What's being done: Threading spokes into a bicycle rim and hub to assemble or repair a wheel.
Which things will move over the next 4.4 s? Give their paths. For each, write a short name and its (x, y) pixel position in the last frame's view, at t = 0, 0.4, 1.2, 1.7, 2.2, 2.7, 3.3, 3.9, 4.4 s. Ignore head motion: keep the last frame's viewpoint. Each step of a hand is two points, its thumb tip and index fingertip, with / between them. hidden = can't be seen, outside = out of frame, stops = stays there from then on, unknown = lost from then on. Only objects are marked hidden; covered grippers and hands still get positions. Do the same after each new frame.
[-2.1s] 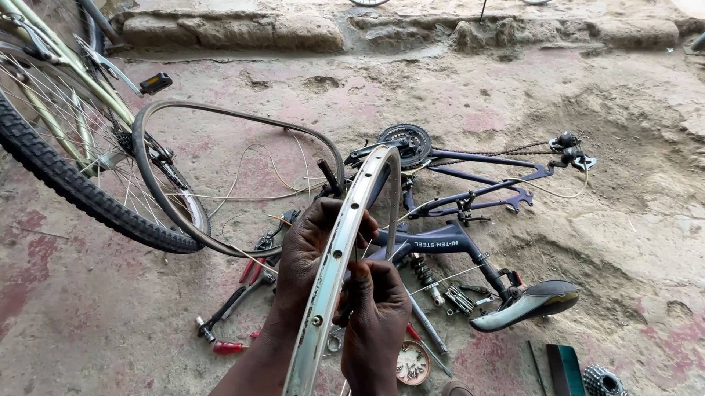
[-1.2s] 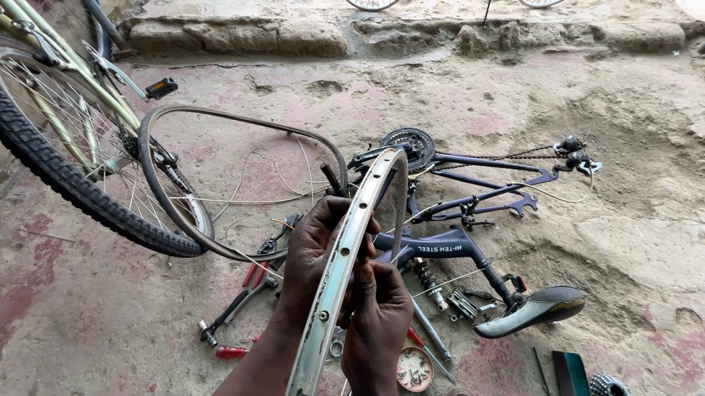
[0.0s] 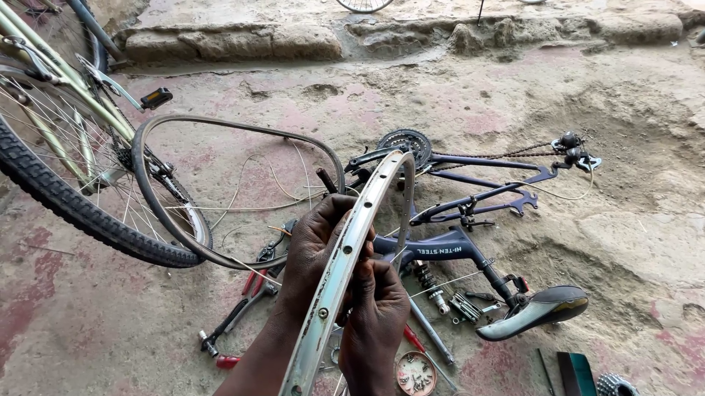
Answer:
left hand: (356, 219)/(363, 210) (376, 229)/(381, 213) (366, 234)/(366, 207) (370, 235)/(366, 206) (371, 224)/(372, 206) (366, 219)/(368, 207) (241, 171)/(256, 168) (363, 217)/(372, 207) (363, 215)/(371, 208)

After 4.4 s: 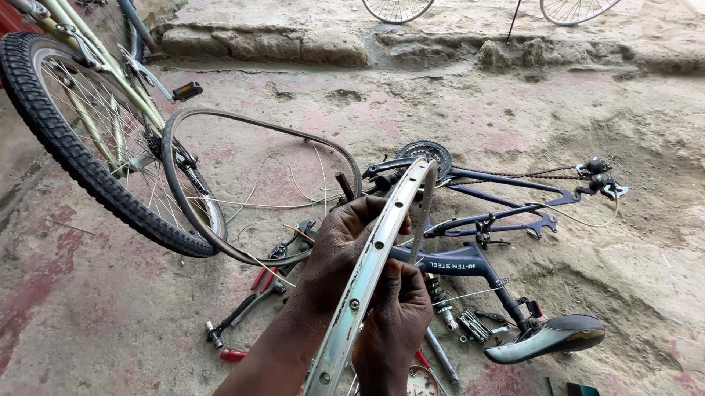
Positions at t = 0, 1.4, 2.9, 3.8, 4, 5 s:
silver bicycle rim with hub and loose spokes: (380, 242) (370, 239) (370, 241) (368, 241) stops
left hand: (390, 222)/(398, 216) (392, 249)/(384, 210) (401, 262)/(390, 208) (397, 260)/(387, 207) stops

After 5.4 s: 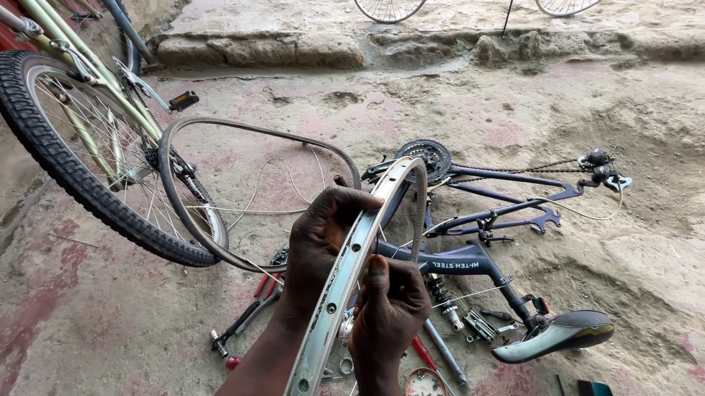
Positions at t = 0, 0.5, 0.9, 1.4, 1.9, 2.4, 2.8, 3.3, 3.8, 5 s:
silver bicycle rim with hub and loose spokes: (357, 243) (356, 242) (356, 242) (354, 240) (357, 239) (356, 238) (357, 239) (348, 263) (358, 276) (358, 297)
left hand: (385, 260)/(374, 209) (385, 254)/(375, 209) (381, 251)/(374, 209) (381, 236)/(374, 208) (382, 245)/(374, 209) (377, 247)/(373, 208) (378, 242)/(374, 207) (367, 258)/(363, 193) (313, 250)/(329, 254) outside

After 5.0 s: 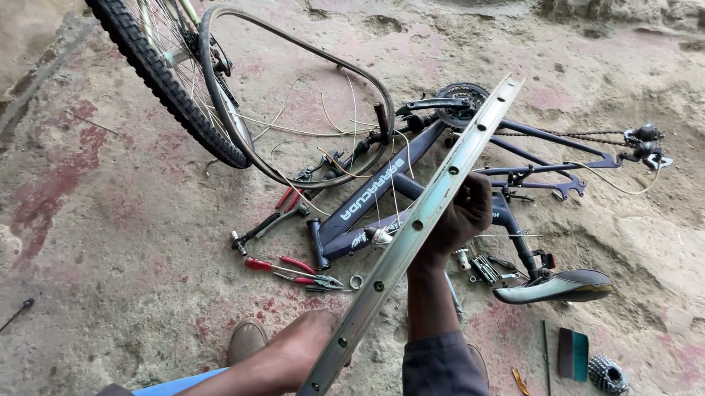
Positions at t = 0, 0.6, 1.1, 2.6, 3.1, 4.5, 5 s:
silver bicycle rim with hub and loose spokes: (424, 216) (414, 221) (410, 217) (418, 183) (453, 163) (454, 135) (441, 135)
left hand: (344, 351)/(340, 363) (352, 308)/(353, 323) (364, 305)/(366, 326) (359, 174)/(364, 190) (504, 102)/(481, 125) (456, 150)/(451, 176) (432, 153)/(432, 167)
right hand: (453, 176)/(453, 183) (458, 168)/(449, 179) (453, 167)/(448, 177) (443, 169)/(433, 182) (428, 187)/(425, 196) (461, 202)/(448, 206) (433, 195)/(413, 209)

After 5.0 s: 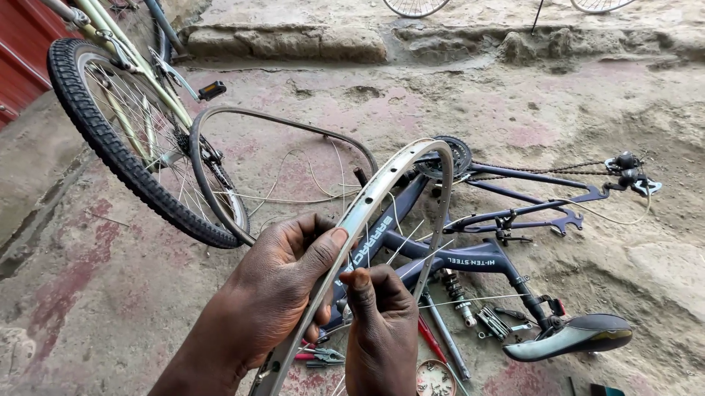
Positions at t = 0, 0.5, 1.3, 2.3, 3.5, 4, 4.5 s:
left hand: (344, 240)/(352, 251) (337, 236)/(345, 250) (328, 234)/(335, 251) (328, 234)/(338, 252) (329, 237)/(337, 254) (331, 238)/(340, 251) (292, 210)/(345, 248)

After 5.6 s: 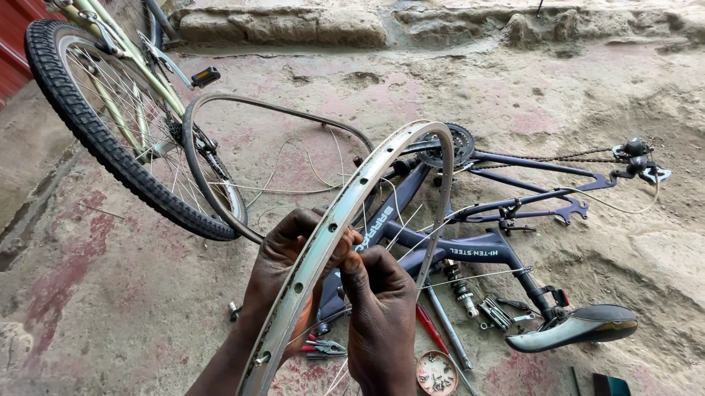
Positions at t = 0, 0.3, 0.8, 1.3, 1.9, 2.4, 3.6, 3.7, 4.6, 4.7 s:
silver bicycle rim with hub and loose spokes: (345, 207) (340, 211) (338, 214) (341, 212) (345, 208) (344, 209) (330, 215) stops
left hand: (337, 252)/(328, 237) (335, 255)/(325, 236) (338, 254)/(327, 232) (338, 251)/(323, 226) (336, 249)/(325, 224) (340, 254)/(331, 232) (317, 254)/(311, 239) (319, 256)/(307, 242) (318, 254)/(311, 240) (320, 256)/(313, 239)
right hand: (347, 260)/(340, 275) (342, 260)/(337, 279) (342, 260)/(335, 277) (344, 259)/(336, 273) (345, 259)/(337, 273) (345, 261)/(336, 273) (335, 266)/(328, 279) stops

